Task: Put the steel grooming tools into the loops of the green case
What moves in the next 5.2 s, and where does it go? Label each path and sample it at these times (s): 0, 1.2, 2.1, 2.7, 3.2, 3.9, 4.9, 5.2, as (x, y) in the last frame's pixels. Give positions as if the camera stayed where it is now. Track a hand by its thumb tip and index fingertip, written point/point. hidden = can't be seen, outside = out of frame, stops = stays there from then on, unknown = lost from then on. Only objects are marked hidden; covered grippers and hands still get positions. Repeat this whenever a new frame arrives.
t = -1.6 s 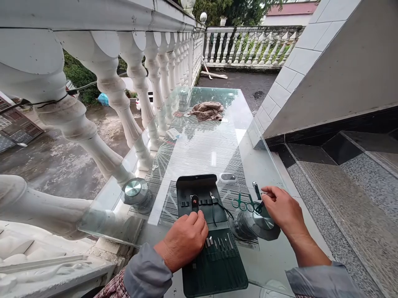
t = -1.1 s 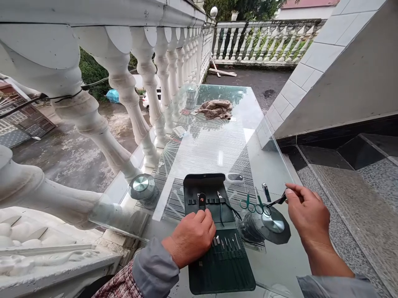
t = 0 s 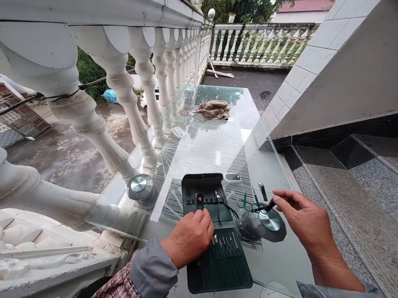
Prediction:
small slanted nail clipper: (267, 207) (218, 194) (213, 195) (213, 198) (215, 204) stops
small green nail clipper: (263, 192) (263, 192) (263, 192) (263, 192) (263, 192) (262, 188) (213, 186) (210, 186)
left hand: (206, 226)/(210, 219) (212, 224)/(208, 230) (210, 225)/(207, 232) stops
right hand: (275, 197)/(273, 193) (222, 184)/(223, 183) (214, 187)/(210, 184) (212, 184)/(207, 184) (212, 185)/(207, 185) (258, 188)/(260, 183) (211, 186)/(211, 180) (209, 186)/(207, 182)

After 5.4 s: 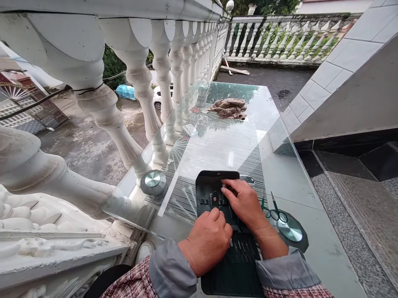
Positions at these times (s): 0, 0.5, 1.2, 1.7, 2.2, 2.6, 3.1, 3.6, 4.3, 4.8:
small green nail clipper: (224, 189) (224, 197) (225, 204) stops
green-handled steel nail file: hidden hidden hidden (231, 219) (238, 225) (240, 216) (238, 226) (235, 223) (231, 223) (214, 218)
left hand: (226, 233)/(222, 235) (225, 233)/(222, 234) (228, 227)/(224, 231) (227, 217)/(230, 230) (238, 220)/(235, 236) (233, 220)/(233, 233) (235, 237)/(234, 250) (230, 234)/(228, 248) (228, 238)/(226, 256) (212, 232)/(209, 246)
right hand: (224, 187)/(220, 183) (223, 187)/(218, 187) (232, 183)/(225, 179) (240, 223)/(233, 223) (241, 219)/(240, 229) (246, 214)/(243, 219) (241, 217)/(239, 226) (235, 222)/(236, 233) (230, 230)/(232, 237) (222, 233)/(213, 229)

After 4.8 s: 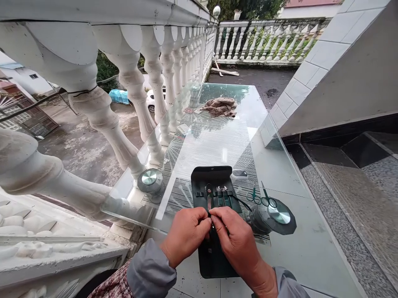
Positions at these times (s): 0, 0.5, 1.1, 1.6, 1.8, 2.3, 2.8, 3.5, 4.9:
green-handled steel nail file: (209, 207) (210, 205) (213, 207) (215, 205) (214, 204) (214, 202) (213, 201) (209, 197) (211, 200)
small green scissors: (254, 197) (254, 197) (255, 198) (261, 209) (266, 226) (272, 256) (273, 256) (222, 213) (220, 208)
left hand: (207, 220)/(206, 233) (206, 217)/(203, 229) (208, 218)/(204, 228) (211, 215)/(208, 225) (209, 214)/(207, 224) (209, 212)/(207, 224) (209, 210)/(206, 223) (205, 208)/(202, 221) (207, 210)/(201, 222)
right hand: (217, 219)/(208, 216) (255, 201)/(253, 199) (258, 212)/(256, 206) (263, 233)/(258, 216) (267, 246)/(264, 233) (283, 285)/(274, 274) (282, 276)/(275, 271) (228, 223)/(228, 236) (228, 217)/(225, 219)

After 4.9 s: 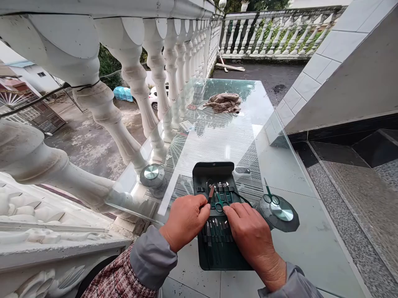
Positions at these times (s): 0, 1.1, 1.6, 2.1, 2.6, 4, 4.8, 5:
green-handled steel nail file: (211, 195) (212, 195) (212, 194) (211, 194) (219, 202) (206, 205) (205, 200) (204, 200)
left hand: (206, 204)/(201, 215) (207, 205)/(203, 216) (207, 205)/(203, 216) (207, 205)/(204, 216) (215, 214)/(210, 226) (205, 213)/(201, 228) (195, 207)/(192, 216) (197, 210)/(193, 217)
right hand: (228, 211)/(225, 214) (222, 211)/(219, 214) (246, 201)/(239, 190) (238, 207)/(228, 194) (231, 218)/(223, 212) (212, 219)/(205, 215) (208, 210)/(204, 210) (209, 209)/(204, 212)

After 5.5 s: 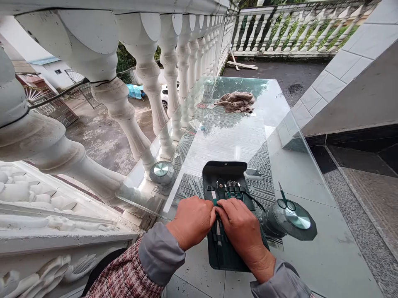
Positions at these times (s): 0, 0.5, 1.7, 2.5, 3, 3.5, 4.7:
green-handled steel nail file: (215, 198) (215, 198) (213, 190) stops
slender dark green scissors: (285, 200) (285, 200) (285, 200) (290, 211) (295, 257) hidden (211, 201)
left hand: (211, 208)/(206, 217) (214, 209)/(207, 209) (212, 199)/(208, 200) (205, 193)/(202, 195) (210, 195)/(206, 196) (208, 194)/(203, 198) (205, 200)/(201, 204)
right hand: (220, 206)/(218, 208) (226, 203)/(222, 206) (284, 203)/(283, 198) (287, 229)/(284, 218) (293, 286)/(290, 272) unknown

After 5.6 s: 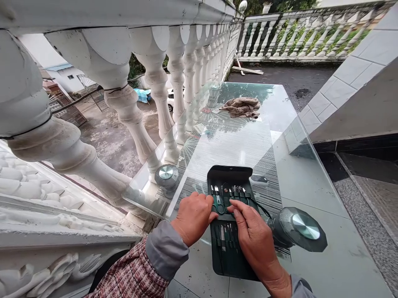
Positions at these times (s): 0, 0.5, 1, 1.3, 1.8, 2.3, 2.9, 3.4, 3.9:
left hand: (215, 216)/(207, 209) (216, 216)/(208, 209) (213, 213)/(208, 209) (213, 215)/(209, 209) (215, 214)/(216, 205) (215, 213)/(216, 201) (226, 213)/(214, 219) (241, 240)/(220, 248) (234, 213)/(221, 224)
right hand: (238, 211)/(231, 202) (236, 212)/(229, 203) (226, 220)/(218, 206) (236, 218)/(228, 202) (237, 220)/(229, 205) (237, 221)/(229, 206) (277, 220)/(268, 225) (326, 241)/(326, 269) (292, 235)/(279, 231)

